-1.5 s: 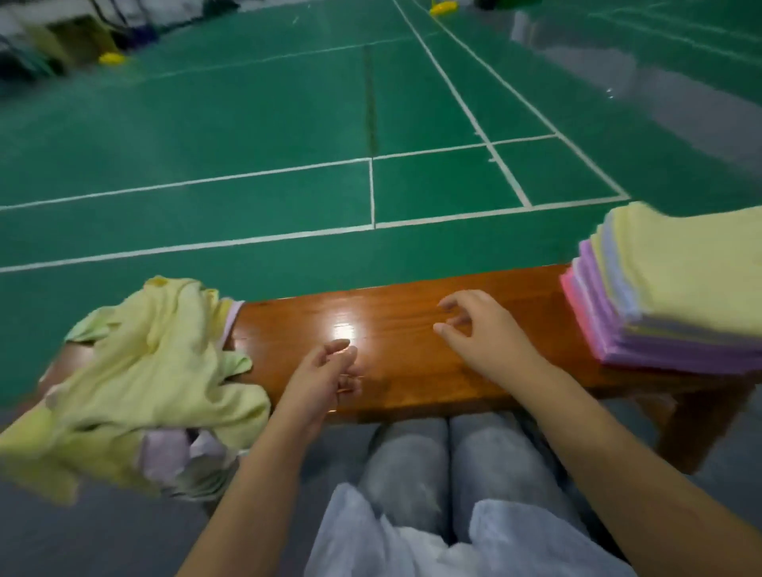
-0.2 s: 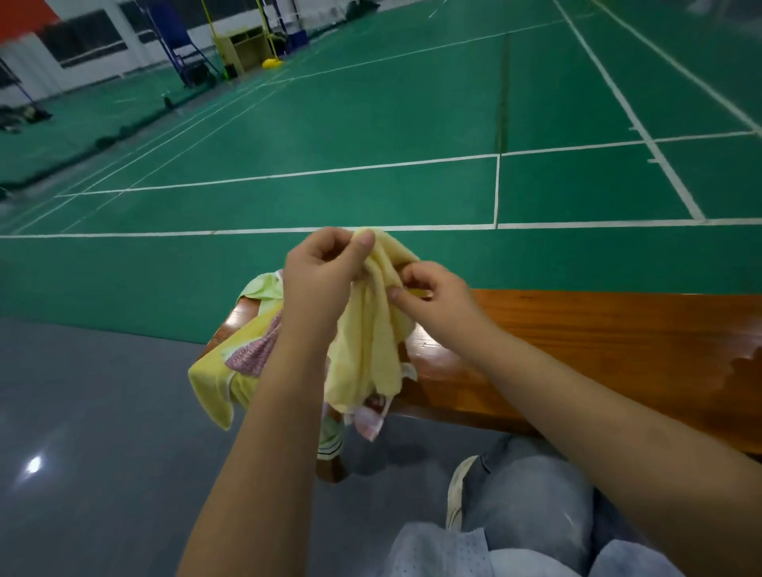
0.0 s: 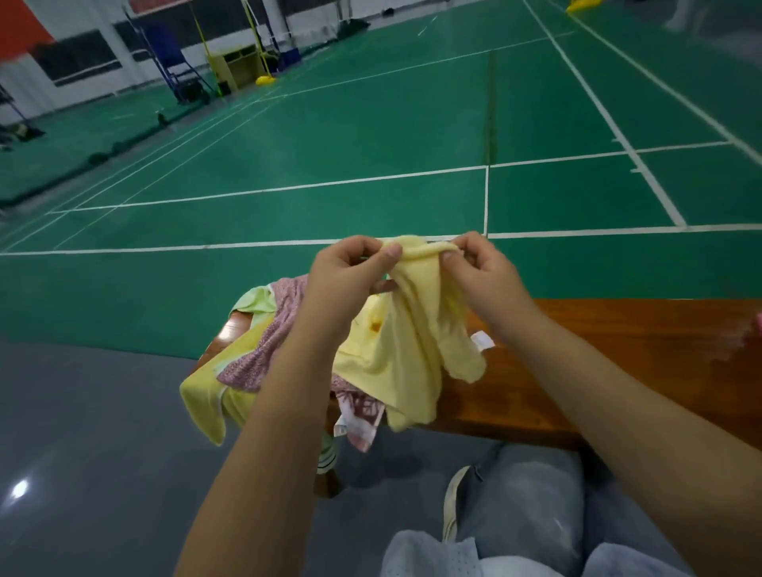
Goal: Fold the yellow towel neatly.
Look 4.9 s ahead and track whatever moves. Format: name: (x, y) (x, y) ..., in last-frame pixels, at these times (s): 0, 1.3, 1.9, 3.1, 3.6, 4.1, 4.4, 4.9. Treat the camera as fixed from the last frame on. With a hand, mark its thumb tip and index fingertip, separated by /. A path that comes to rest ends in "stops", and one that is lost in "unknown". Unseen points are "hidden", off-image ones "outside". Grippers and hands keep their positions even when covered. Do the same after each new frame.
pale yellow towel: (408, 327) (533, 397) (527, 396) (590, 398) (559, 398) (552, 383) (568, 404) (564, 389)
left hand: (397, 248)/(397, 261) (453, 337)/(448, 340) (446, 333)/(441, 338) (550, 327)/(544, 340) (591, 355)/(604, 370) (577, 379)/(606, 362) (538, 342)/(551, 339) (523, 295)/(517, 297)
right hand: (438, 252)/(438, 261) (593, 342)/(589, 320) (568, 370)/(587, 342) (691, 323)/(698, 319) (605, 357)/(598, 355) (585, 374)/(591, 350) (623, 371)/(625, 371) (679, 362)/(669, 349)

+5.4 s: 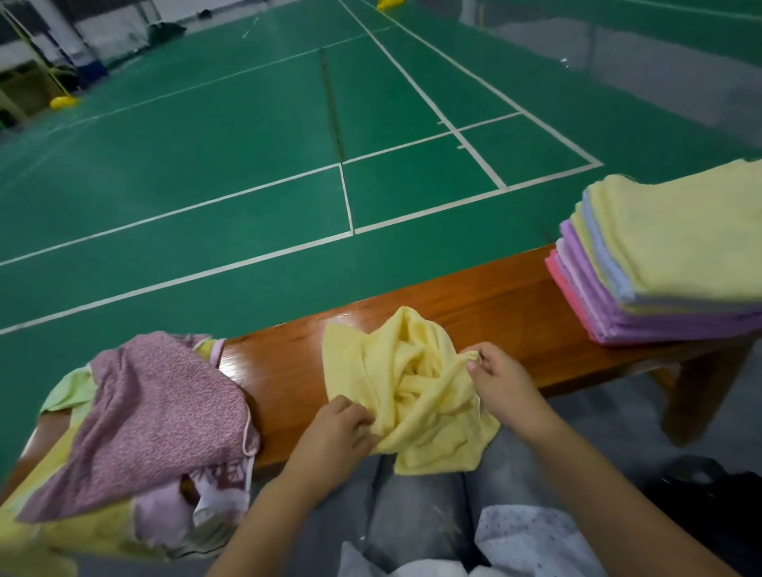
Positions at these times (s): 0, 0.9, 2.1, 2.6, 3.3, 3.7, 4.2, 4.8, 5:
pale yellow towel: (411, 390) (416, 368) (365, 263) (355, 223) (341, 259) (369, 326) (391, 375) (359, 348) (370, 346)
left hand: (379, 430)/(376, 416) (282, 283)/(277, 285) (128, 154)/(138, 142) (178, 187)/(169, 196) (107, 160)/(104, 179) (287, 262)/(291, 284) (377, 323)/(382, 327) (380, 333)/(391, 304) (405, 353)/(405, 312)
right hand: (468, 356)/(456, 357) (507, 290)/(497, 284) (513, 43)/(505, 39) (489, 61)/(493, 94) (509, 7)/(492, 38) (401, 215)/(395, 240) (371, 299)/(366, 296) (371, 322)/(369, 268) (404, 308)/(380, 285)

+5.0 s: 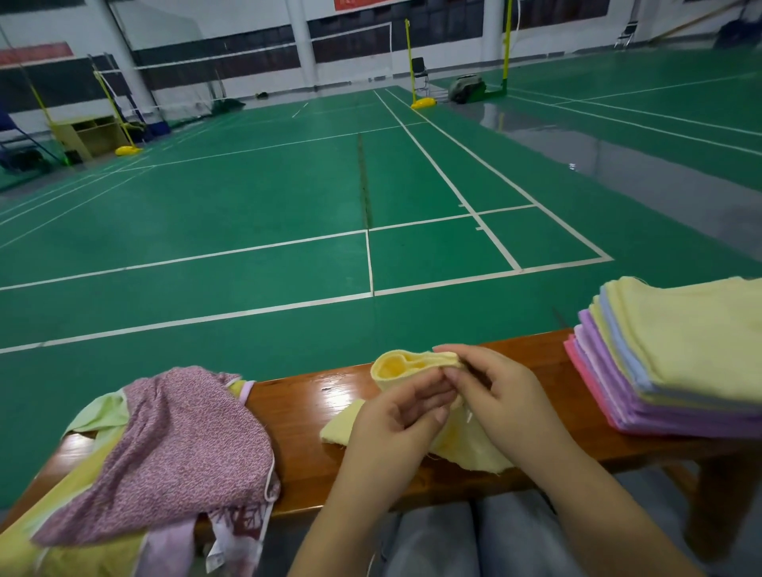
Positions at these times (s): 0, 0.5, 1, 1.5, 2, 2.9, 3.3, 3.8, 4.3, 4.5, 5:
pale yellow towel: (417, 399) (439, 409) (453, 376) (459, 335) (473, 312) (442, 354) (446, 458) (444, 411) (441, 422) (445, 450) (447, 451)
left hand: (446, 409)/(452, 372) (403, 412)/(398, 404) (372, 328)/(349, 322) (356, 248)/(336, 238) (344, 229)/(310, 218) (372, 366)/(373, 356) (392, 509)/(397, 502) (398, 356)/(392, 355) (406, 447)/(383, 439) (402, 485)/(382, 466) (416, 428)/(392, 440)
right hand: (447, 369)/(429, 346) (473, 346)/(455, 340) (494, 270)/(476, 267) (518, 164)/(499, 165) (546, 161)/(526, 163) (508, 320)/(490, 315) (511, 465)/(493, 461) (475, 347)/(476, 341) (478, 437)/(493, 415) (486, 467)/(501, 458) (490, 451)/(513, 446)

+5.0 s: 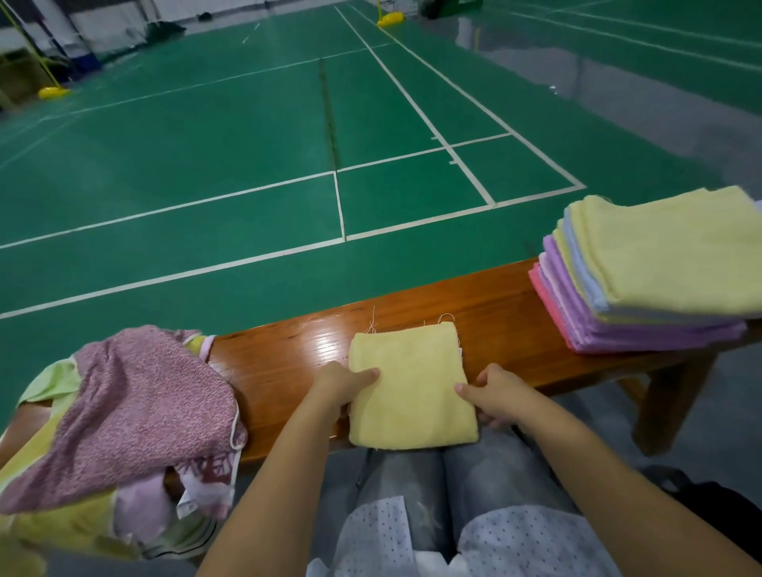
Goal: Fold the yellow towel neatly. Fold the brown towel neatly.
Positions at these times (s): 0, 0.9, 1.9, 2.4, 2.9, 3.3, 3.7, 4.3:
pale yellow towel: (411, 387) (429, 361) outside outside outside hidden hidden hidden
pinkish-brown leaf-patterned towel: (143, 410) (143, 410) (143, 410) (143, 410) (143, 410) (143, 410) (143, 410) (80, 419)
left hand: (380, 367)/(358, 381) (405, 312)/(401, 302) outside outside (741, 144)/(718, 138) (390, 221)/(378, 215) (158, 415)/(146, 405) (176, 434)/(156, 404)
right hand: (454, 383)/(477, 376) (469, 360)/(436, 389) outside outside outside (462, 201)/(458, 190) (248, 390)/(258, 377) (147, 392)/(137, 397)

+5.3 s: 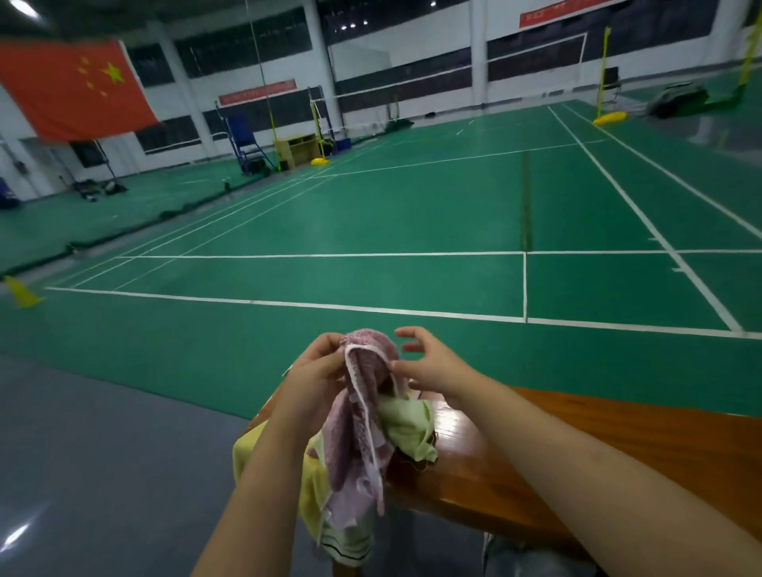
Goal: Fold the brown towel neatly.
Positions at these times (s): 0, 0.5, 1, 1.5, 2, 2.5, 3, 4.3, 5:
pinkish-brown leaf-patterned towel: (361, 410) (445, 294) (626, 379) (611, 457) (617, 462) (623, 464) (653, 457) (619, 453) (618, 473)
left hand: (355, 352)/(352, 351) (428, 173)/(435, 160) (498, 262)/(518, 262) (506, 384)/(495, 384) (568, 489)/(538, 458) (539, 444)/(536, 443) (663, 422)/(670, 430) (575, 371)/(569, 375) (521, 374)/(516, 381)
right hand: (386, 364)/(390, 339) (475, 306)/(483, 296) (681, 265)/(670, 280) (619, 401)/(626, 396) (709, 536)/(723, 514) (697, 495)/(708, 497) (663, 414)/(648, 397) (677, 460)/(668, 457) (718, 464)/(719, 459)

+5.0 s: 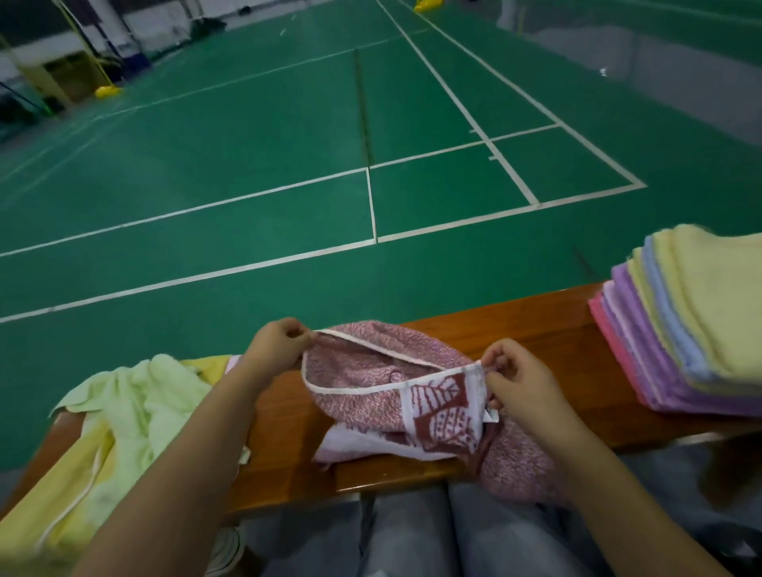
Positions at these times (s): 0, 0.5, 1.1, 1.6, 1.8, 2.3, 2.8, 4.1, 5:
pinkish-brown leaf-patterned towel: (417, 404) (365, 318) (371, 316) (357, 295) (355, 307) (347, 343) (398, 460) (386, 480) (414, 446)
left hand: (316, 334)/(312, 345) (142, 237)/(155, 239) (105, 224)/(99, 225) (121, 228)/(126, 224) (128, 240)/(127, 241) (95, 221)/(97, 235) (374, 333)/(370, 337) (396, 417)/(401, 379) (298, 378)/(299, 376)
right hand: (485, 371)/(483, 369) (543, 183)/(518, 188) (557, 68)/(545, 64) (588, 52)/(588, 32) (563, 108)/(543, 81) (552, 111)/(545, 86) (391, 312)/(384, 295) (377, 370)/(361, 317) (437, 318)/(408, 325)

